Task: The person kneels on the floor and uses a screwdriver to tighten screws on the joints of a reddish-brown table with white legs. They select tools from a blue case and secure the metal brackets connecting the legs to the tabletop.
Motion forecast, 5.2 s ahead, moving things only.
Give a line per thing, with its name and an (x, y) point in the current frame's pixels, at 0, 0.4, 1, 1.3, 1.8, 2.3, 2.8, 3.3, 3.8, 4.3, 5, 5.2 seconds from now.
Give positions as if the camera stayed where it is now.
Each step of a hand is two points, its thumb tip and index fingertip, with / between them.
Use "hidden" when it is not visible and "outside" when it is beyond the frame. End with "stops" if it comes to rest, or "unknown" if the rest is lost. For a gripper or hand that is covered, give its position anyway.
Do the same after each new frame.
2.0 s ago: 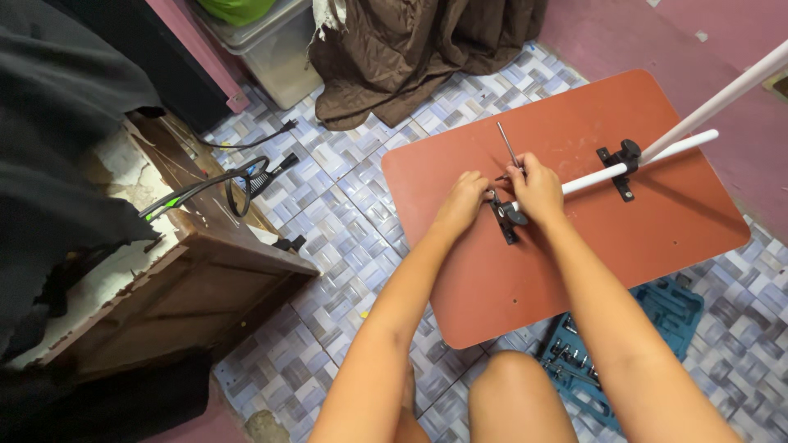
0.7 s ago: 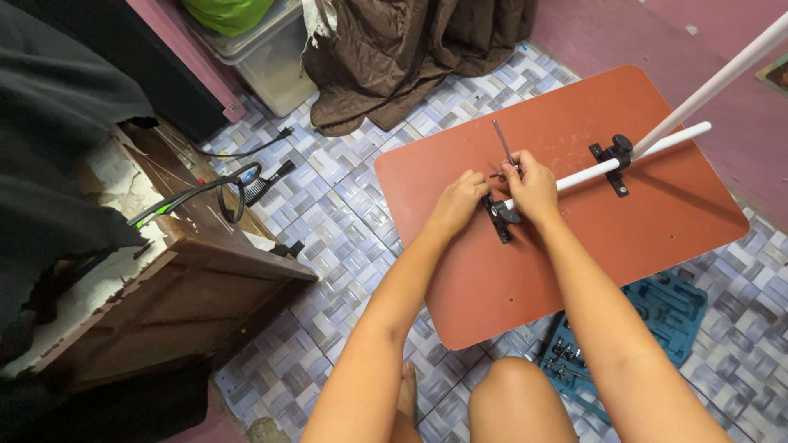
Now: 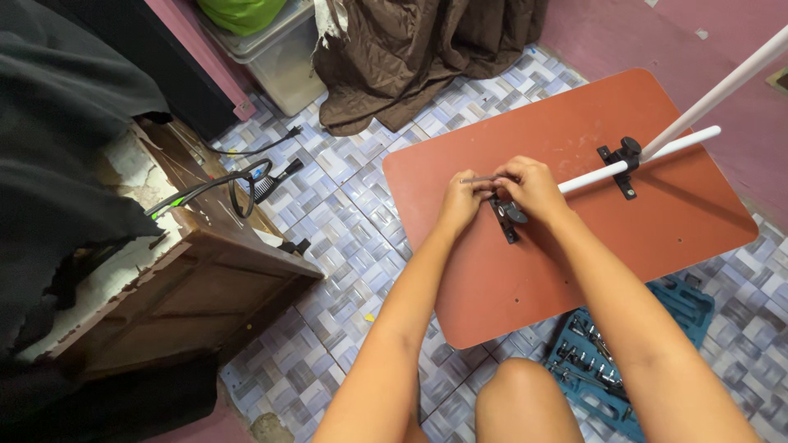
metal L-shaped screwdriver wrench: (485, 180) (485, 203) (483, 199) (485, 208) (485, 198) (479, 193) (478, 167) (492, 162) (499, 177) (508, 175) (484, 179) (481, 183)
left hand: (490, 196)/(491, 186) (487, 193)/(487, 189) (484, 193)/(485, 189) (485, 193)/(484, 189) (497, 191)/(488, 187) (486, 183)/(486, 180) (465, 158)/(463, 157) (493, 160)/(494, 163) (492, 176)/(485, 174) (482, 192)/(485, 182) stops
right hand: (499, 181)/(496, 174) (500, 192)/(491, 184) (502, 190)/(494, 183) (499, 194)/(491, 191) (500, 189)/(491, 182) (498, 190)/(493, 181) (492, 185)/(502, 181) (502, 170)/(492, 154) (513, 181)/(516, 178) (524, 175)/(523, 175) (499, 177)/(489, 176) (497, 190)/(490, 180)

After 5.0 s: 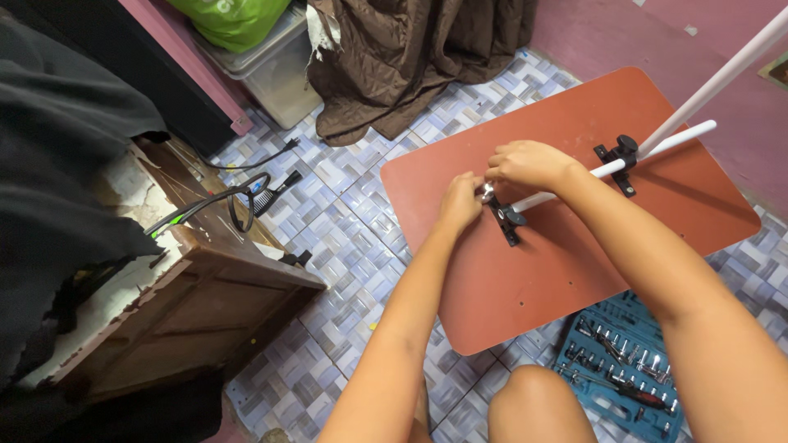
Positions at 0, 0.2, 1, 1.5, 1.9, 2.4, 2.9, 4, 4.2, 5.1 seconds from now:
metal L-shaped screwdriver wrench: (490, 185) (487, 189) (503, 156) (500, 183) (498, 201) (493, 202) (477, 190) (498, 182) stops
left hand: (485, 197)/(488, 187) (486, 197)/(486, 190) (488, 198)/(481, 189) (486, 194)/(487, 185) (489, 188)/(489, 194) (500, 208)/(495, 214) (461, 196)/(464, 197) (483, 200)/(485, 192) (482, 200)/(485, 190) (489, 203)/(483, 195)
right hand: (505, 183)/(495, 182) (503, 196)/(496, 186) (500, 194)/(488, 189) (498, 187)/(507, 175) (491, 181)/(503, 188) (492, 181)/(503, 184) (486, 193)/(489, 186) (500, 196)/(506, 183) (496, 199)/(496, 183) (494, 188)/(501, 186)

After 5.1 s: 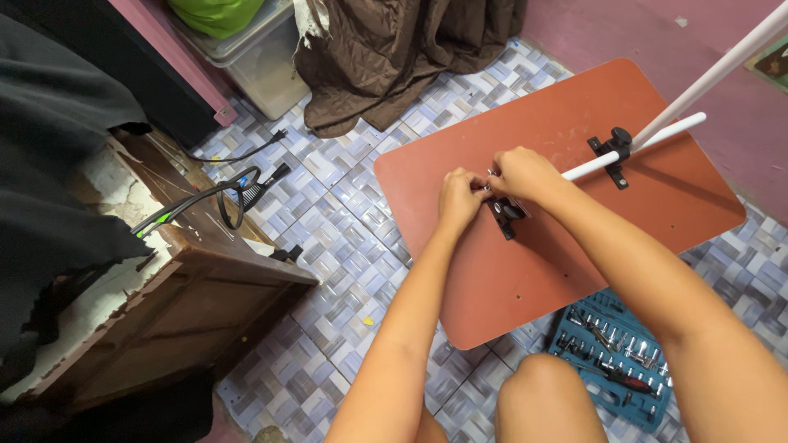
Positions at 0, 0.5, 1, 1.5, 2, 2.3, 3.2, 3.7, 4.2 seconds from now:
metal L-shaped screwdriver wrench: (492, 174) (487, 209) (472, 208) (472, 164) (489, 175) (489, 182) (475, 199) (482, 183) (492, 156)
left hand: (489, 195)/(483, 186) (486, 193)/(483, 185) (483, 197)/(483, 188) (471, 198)/(463, 184) (487, 194)/(486, 188) stops
right hand: (494, 179)/(501, 177) (489, 183)/(491, 164) (502, 199)/(495, 193) (488, 183)/(495, 179) (488, 182)/(491, 169) (492, 182)/(502, 179) (499, 193)/(499, 188) (499, 195)/(504, 184) (486, 184)/(506, 178)

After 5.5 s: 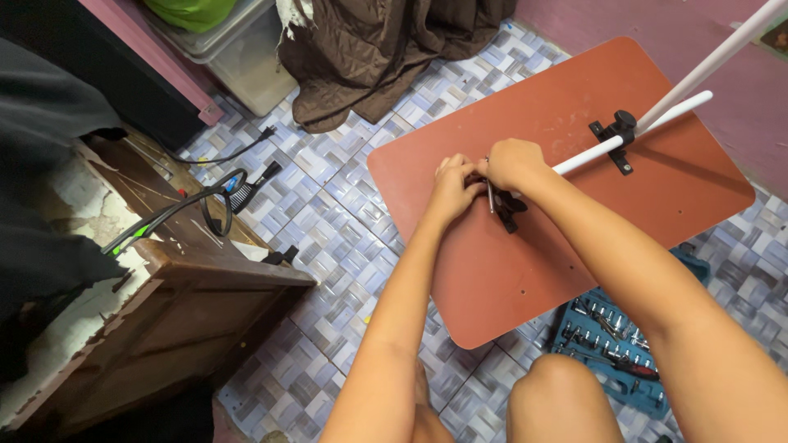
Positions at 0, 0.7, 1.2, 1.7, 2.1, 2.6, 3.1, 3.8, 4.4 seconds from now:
metal L-shaped screwdriver wrench: (490, 193) (526, 168) (524, 172) (522, 173) (520, 170) (521, 170) (519, 167) (492, 160) (484, 171)
right hand: (483, 164)/(502, 174) (535, 141)/(539, 157) (528, 146)/(533, 157) (526, 146)/(532, 158) (524, 147)/(530, 159) (523, 148)/(528, 160) (522, 144)/(527, 155) (499, 162)/(496, 155) (496, 178)/(497, 168)

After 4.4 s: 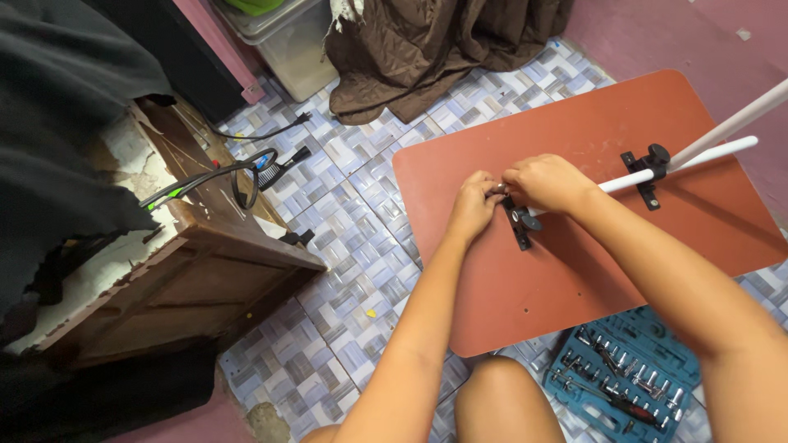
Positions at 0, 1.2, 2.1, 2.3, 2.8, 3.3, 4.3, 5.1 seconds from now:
metal L-shaped screwdriver wrench: (502, 187) (497, 202) (527, 166) (519, 182) (520, 193) (516, 188) (510, 193) (536, 207)
left hand: (501, 196)/(502, 188) (474, 211)/(477, 213) (523, 193)/(512, 184) (528, 196)/(516, 185) (508, 188)/(515, 186) (511, 204)/(507, 195) stops

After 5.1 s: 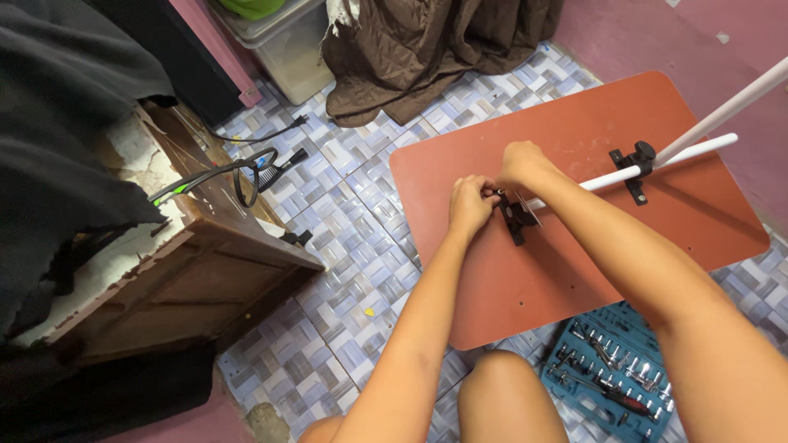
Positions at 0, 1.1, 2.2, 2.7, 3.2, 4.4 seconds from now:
metal L-shaped screwdriver wrench: (523, 203) (511, 147) (499, 170) (500, 183) (500, 186) (502, 180)
right hand: (496, 184)/(516, 175) (511, 190)/(506, 186) (508, 173)/(502, 164) (514, 184)/(498, 185) (508, 194)/(502, 187) (511, 183)/(505, 185)

